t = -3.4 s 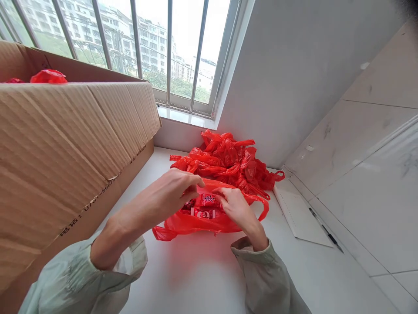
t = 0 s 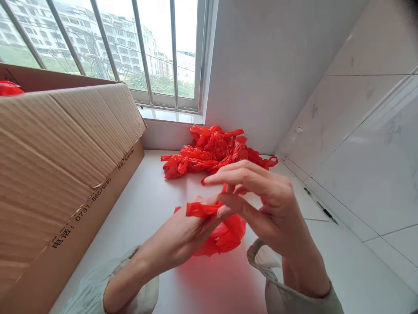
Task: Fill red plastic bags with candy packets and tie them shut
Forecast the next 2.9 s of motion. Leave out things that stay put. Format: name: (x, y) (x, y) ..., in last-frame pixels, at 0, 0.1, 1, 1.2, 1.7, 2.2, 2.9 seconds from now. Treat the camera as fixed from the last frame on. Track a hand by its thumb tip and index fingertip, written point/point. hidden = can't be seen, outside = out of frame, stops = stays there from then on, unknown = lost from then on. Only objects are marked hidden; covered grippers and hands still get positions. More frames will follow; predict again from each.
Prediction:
red plastic bag with candy: (221, 231) (219, 231) (205, 234) (203, 228) (203, 226) (198, 236) (197, 239)
right hand: (220, 202)/(203, 193) (228, 184)/(216, 170) (222, 177)/(221, 172) (228, 192)/(229, 194) (218, 172)/(201, 179) (218, 186)/(214, 190) (225, 198)/(225, 204)

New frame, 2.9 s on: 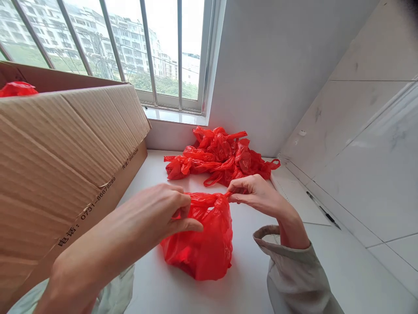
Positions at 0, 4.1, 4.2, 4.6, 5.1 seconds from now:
red plastic bag with candy: hidden (170, 186) (173, 195) (177, 209) (194, 194)
left hand: (193, 218)/(174, 220) (164, 253)/(186, 231) (165, 229)/(177, 221) (168, 221)/(173, 212) (162, 183)/(159, 188)
right hand: (229, 199)/(229, 206) (178, 191)/(175, 181) (179, 196)/(180, 186) (179, 216)/(181, 203) (225, 186)/(226, 187)

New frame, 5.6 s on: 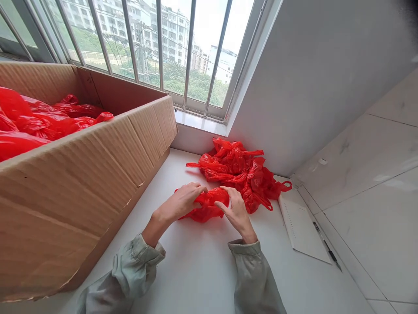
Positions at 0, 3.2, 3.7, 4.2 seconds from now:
left hand: (197, 204)/(206, 199) (188, 220)/(193, 224) unknown
right hand: (217, 202)/(220, 188) (236, 198)/(243, 217) (229, 220)/(229, 190) (226, 201)/(218, 198)

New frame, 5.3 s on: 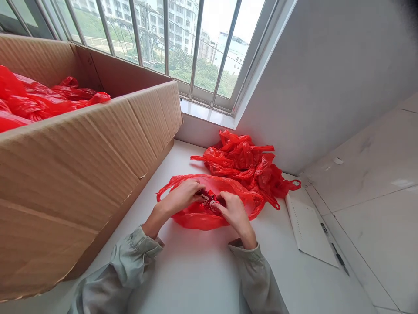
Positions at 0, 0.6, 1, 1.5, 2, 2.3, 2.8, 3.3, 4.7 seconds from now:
dark red patterned candy packet: (203, 196) (203, 191) (200, 200) (200, 191) (198, 205) hidden hidden hidden hidden
left hand: (203, 196)/(199, 201) (203, 196)/(203, 195) (193, 203)/(196, 204) (196, 194)/(200, 197) (191, 203)/(196, 210) (205, 215)/(204, 213) (204, 208)/(204, 213) (202, 204)/(196, 205) (213, 197)/(205, 201)
right hand: (213, 203)/(216, 205) (212, 211)/(206, 210) (212, 206)/(210, 207) (217, 210)/(211, 209) (218, 204)/(211, 200) (217, 203)/(212, 204) (211, 212)/(206, 209) (212, 209)/(212, 211) (218, 205)/(216, 207)

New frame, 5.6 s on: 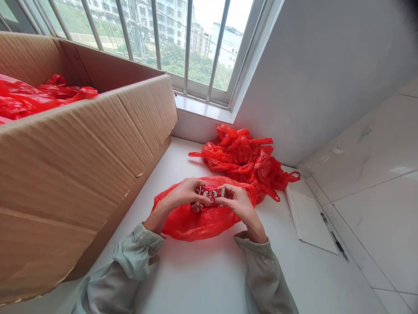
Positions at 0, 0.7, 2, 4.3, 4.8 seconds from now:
red and white candy packet: (212, 194) (225, 188) hidden hidden hidden
dark red patterned candy packet: (197, 207) (204, 196) hidden hidden hidden
left hand: (213, 202)/(205, 199) (208, 197)/(202, 197) (194, 201)/(197, 201) (209, 209)/(204, 204) (207, 206)/(202, 206)

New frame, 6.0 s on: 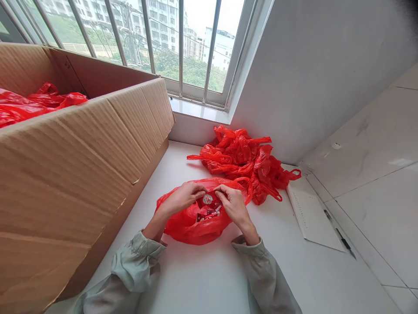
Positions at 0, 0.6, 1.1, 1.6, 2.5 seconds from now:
red candy packet with round logo: (208, 199) (205, 197) (200, 202) (194, 208) (194, 208)
dark red candy packet with checkered edge: hidden hidden (212, 200) (213, 189) (216, 189)
right hand: (217, 192)/(211, 197) (217, 189)/(211, 194) (215, 205)/(216, 201) (213, 197)/(214, 190) (212, 193)/(210, 191)

